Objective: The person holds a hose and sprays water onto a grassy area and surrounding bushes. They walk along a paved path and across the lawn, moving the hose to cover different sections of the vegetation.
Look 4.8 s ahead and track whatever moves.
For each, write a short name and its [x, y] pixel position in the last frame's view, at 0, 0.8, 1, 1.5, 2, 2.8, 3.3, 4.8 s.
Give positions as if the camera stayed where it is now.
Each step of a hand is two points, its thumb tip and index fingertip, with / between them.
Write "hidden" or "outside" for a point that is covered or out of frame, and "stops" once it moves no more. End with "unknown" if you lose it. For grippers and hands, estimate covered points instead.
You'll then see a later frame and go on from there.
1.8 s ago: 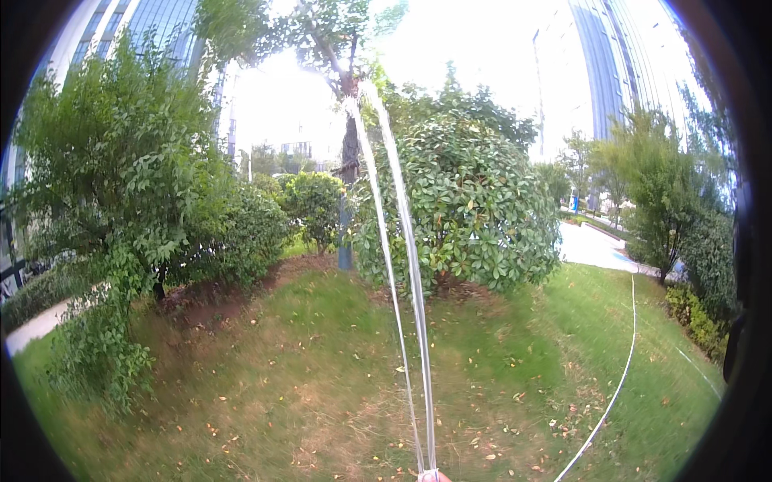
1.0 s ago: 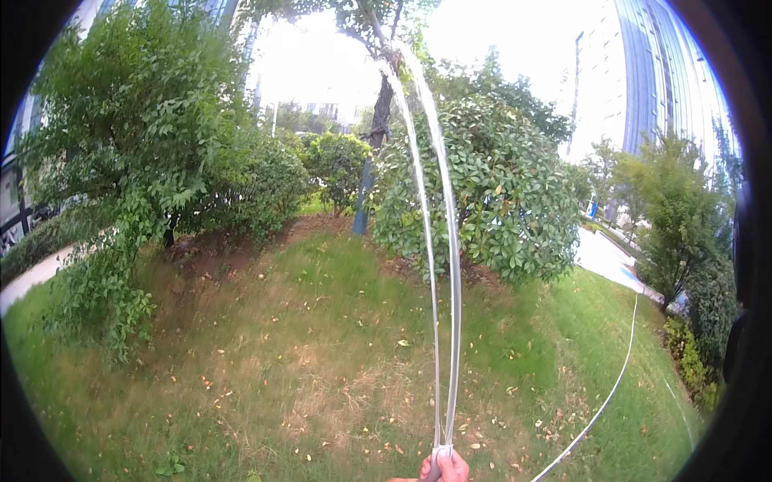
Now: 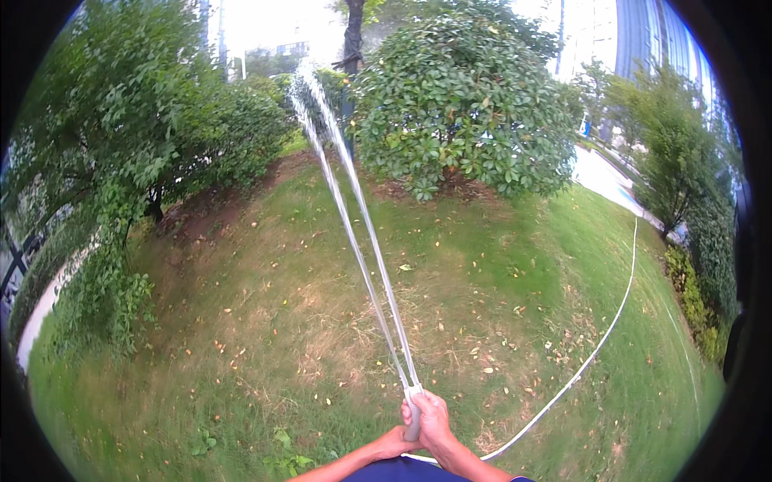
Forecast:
white garden hose: [414, 424] [414, 427] [414, 426] [412, 424] [379, 441] [400, 479] [431, 481] outside
left hand: [426, 443]/[421, 444] [426, 444]/[421, 444] [425, 446]/[418, 446] [419, 442]/[424, 434] [376, 423]/[391, 421] [385, 470]/[398, 469] [426, 470]/[428, 471] outside
right hand: [414, 394]/[406, 400] [415, 401]/[408, 408] [414, 402]/[407, 408] [412, 402]/[404, 408] [378, 414]/[371, 419] [390, 463]/[386, 471] [423, 465]/[417, 470] outside

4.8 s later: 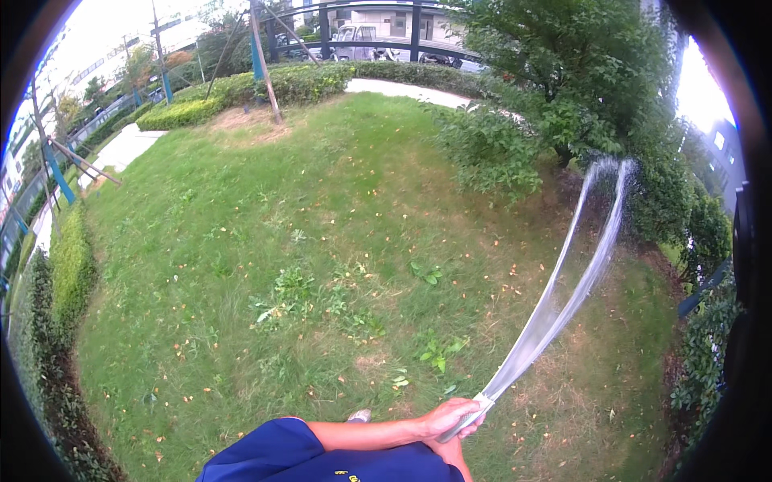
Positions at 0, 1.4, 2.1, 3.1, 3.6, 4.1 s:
white garden hose: [462, 423] [430, 415] [429, 412] [434, 419] [438, 419] [441, 422]
left hand: [480, 403]/[478, 419] [454, 387]/[452, 405] [449, 381]/[450, 397] [458, 385]/[458, 402] [461, 387]/[460, 404] [466, 392]/[464, 410]
right hand: [421, 429]/[430, 418] [406, 435]/[410, 434] [408, 433]/[411, 429] [410, 434]/[412, 434] stops

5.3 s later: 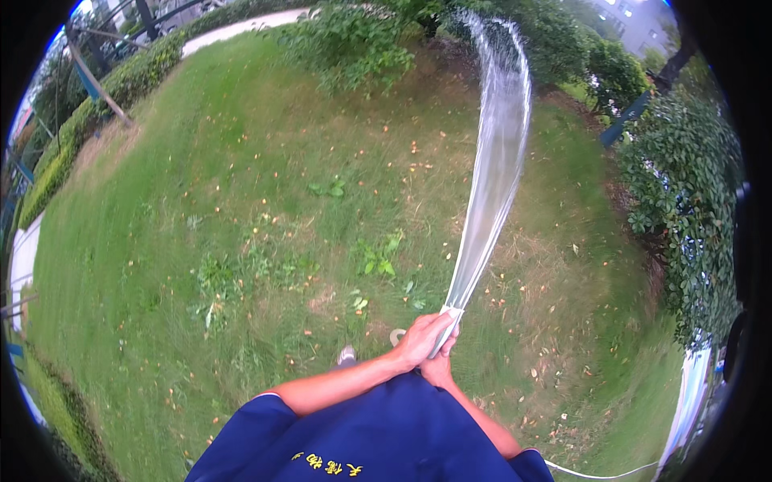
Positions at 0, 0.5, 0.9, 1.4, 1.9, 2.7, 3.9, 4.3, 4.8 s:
white garden hose: [442, 339] [469, 313] [488, 294] [490, 258] [473, 246] [469, 253] [453, 238] [459, 245] [435, 276]
left hand: [450, 312]/[455, 332] [474, 295]/[477, 312] [497, 273]/[499, 290] [496, 241]/[497, 259] [475, 225]/[478, 244] [474, 233]/[476, 252] [448, 222]/[452, 244] [454, 232]/[458, 246] [446, 245]/[449, 262]
right hand: [410, 352]/[422, 332] [433, 334]/[437, 321] [456, 309]/[456, 302] [458, 276]/[462, 270] [444, 267]/[446, 262] [439, 273]/[442, 274] [427, 268]/[428, 265] [426, 277]/[425, 273] [407, 298]/[408, 292]

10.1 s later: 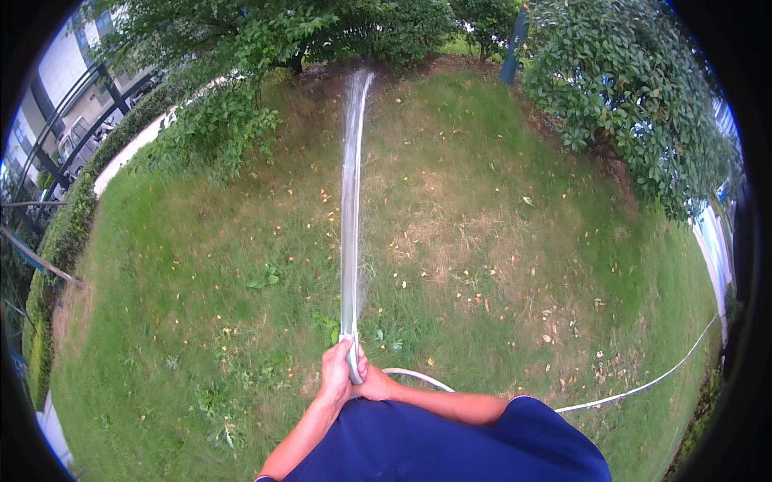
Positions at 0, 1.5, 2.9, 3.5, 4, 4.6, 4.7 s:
white garden hose: [353, 366] [391, 352] [336, 359] [340, 360] [346, 360] [339, 363] [339, 364]
left hand: [346, 337]/[360, 352] [377, 338]/[387, 352] [321, 335]/[336, 345] [325, 338]/[342, 347] [331, 338]/[347, 349] [323, 340]/[340, 352] [321, 341]/[338, 352]
right hand: [344, 388]/[349, 381] [374, 385]/[373, 372] [337, 382]/[344, 376] [342, 383]/[350, 377] stops

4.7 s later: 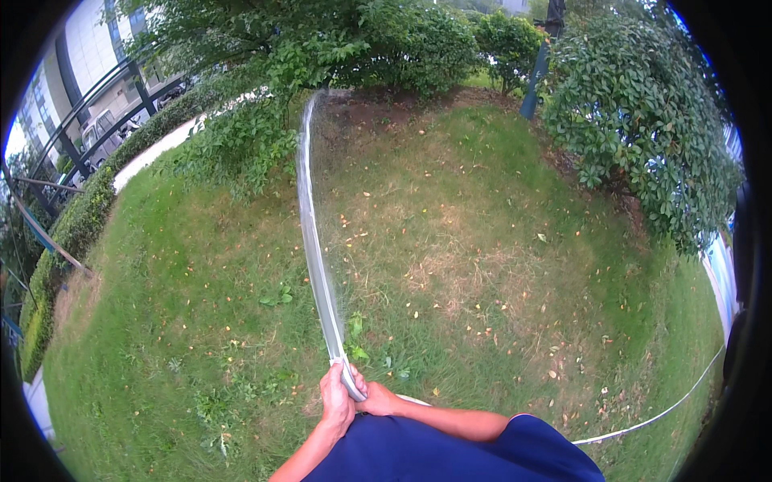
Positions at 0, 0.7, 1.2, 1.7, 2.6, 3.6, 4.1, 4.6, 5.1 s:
white garden hose: [350, 384] [351, 384] [350, 385] [382, 387] [427, 412] outside outside outside [386, 451]
left hand: [336, 361]/[351, 373] [337, 361]/[353, 372] [338, 362]/[353, 373] [393, 365]/[395, 380] [450, 402]/[442, 415] outside outside [393, 475]/[401, 465] [370, 429]/[377, 426]
right hand: [349, 405]/[357, 401] [351, 406]/[354, 401] [349, 408]/[355, 404] [361, 410]/[366, 405] [404, 412]/[410, 406] outside outside outside [391, 477]/[397, 468]

